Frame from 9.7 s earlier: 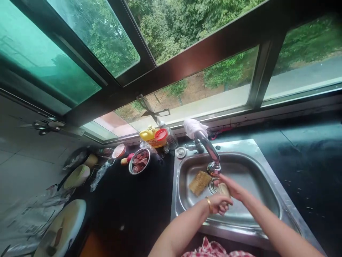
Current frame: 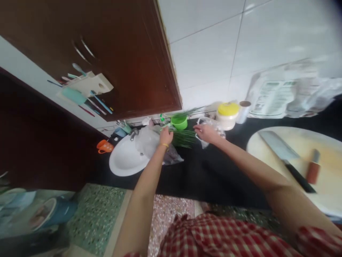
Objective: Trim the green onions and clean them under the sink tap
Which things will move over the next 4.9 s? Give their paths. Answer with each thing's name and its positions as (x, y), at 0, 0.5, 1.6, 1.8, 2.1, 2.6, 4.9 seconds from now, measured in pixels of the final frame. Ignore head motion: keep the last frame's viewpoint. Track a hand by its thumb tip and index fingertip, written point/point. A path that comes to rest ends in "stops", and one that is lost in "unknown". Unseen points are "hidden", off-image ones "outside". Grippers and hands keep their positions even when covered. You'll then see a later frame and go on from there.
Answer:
clear plastic bag: (167, 131) (160, 130) (245, 226) hidden hidden hidden hidden
large bunch of green onions: (184, 138) (180, 138) outside outside hidden hidden hidden
few long green onions: (188, 113) (192, 112) outside hidden hidden hidden hidden
left hand: (173, 133)/(171, 126) (159, 132)/(161, 131) (280, 204)/(281, 212) unknown
right hand: (195, 130)/(193, 129) (181, 117)/(179, 115) outside unknown

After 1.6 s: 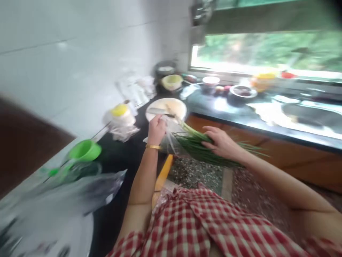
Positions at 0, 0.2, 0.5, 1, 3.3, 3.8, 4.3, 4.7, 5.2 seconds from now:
clear plastic bag: (170, 139) (225, 137) (287, 132) (316, 103) hidden (284, 104) (264, 109) (304, 86) (283, 110)
large bunch of green onions: (200, 150) (240, 158) (288, 154) (310, 124) (294, 115) outside outside outside outside
few long green onions: (200, 135) (263, 143) outside outside outside outside hidden hidden hidden
left hand: (165, 118)/(168, 120) (223, 119)/(224, 122) (287, 118)/(287, 120) (327, 84)/(324, 86) unknown
right hand: (203, 141)/(203, 139) (258, 156)/(256, 157) (339, 159)/(337, 163) outside (314, 124)/(307, 121) outside outside outside (341, 125)/(331, 124)

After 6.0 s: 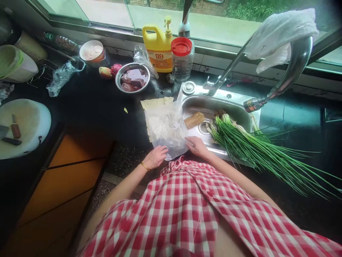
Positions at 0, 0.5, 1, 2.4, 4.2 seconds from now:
clear plastic bag: (168, 130) (167, 135) (167, 131) (153, 130) (166, 131)
kitchen scissors: outside outside outside outside (186, 98)
left hand: (161, 157)/(164, 158) (158, 130)/(159, 125) (171, 153)/(176, 145) (130, 108)/(130, 108) (214, 66)/(212, 71)
right hand: (185, 145)/(183, 140) (187, 141)/(183, 137) (191, 148)/(186, 143) (187, 130)/(187, 125) (221, 147)/(215, 145)

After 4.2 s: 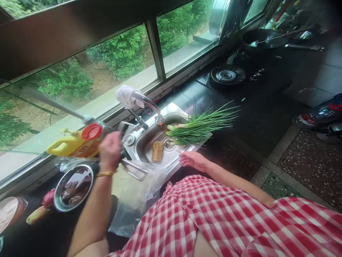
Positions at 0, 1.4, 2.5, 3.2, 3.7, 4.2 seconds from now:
kitchen scissors: (127, 158) hidden (185, 159) (184, 161) (183, 160) hidden
small bunch of green onions: hidden (190, 125) (164, 184) (161, 185) (162, 183) (160, 182)
left hand: (117, 133)/(122, 133) (183, 122)/(182, 124) (165, 145)/(165, 152) (169, 149)/(168, 156) stops

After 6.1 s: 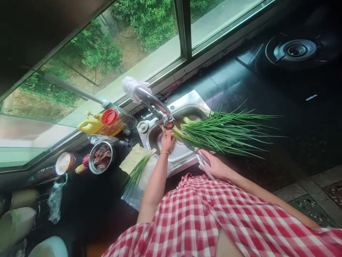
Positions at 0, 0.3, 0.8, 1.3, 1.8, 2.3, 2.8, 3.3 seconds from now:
kitchen scissors: (199, 156) (198, 155) (190, 156) (190, 154) (188, 151) (190, 149) stops
small bunch of green onions: (184, 136) (175, 147) (171, 155) (170, 163) (171, 160) (182, 162) stops
left hand: (168, 132)/(172, 131) (162, 129)/(164, 130) (168, 136)/(172, 136) (174, 139)/(176, 142) (165, 138)/(168, 141) (175, 144)/(174, 148) stops
right hand: (200, 166)/(197, 152) (199, 166)/(195, 152) (192, 166)/(187, 151) (194, 164)/(189, 148) (193, 164)/(188, 150) (194, 159)/(189, 144) (195, 160)/(190, 144) (196, 156)/(189, 148)

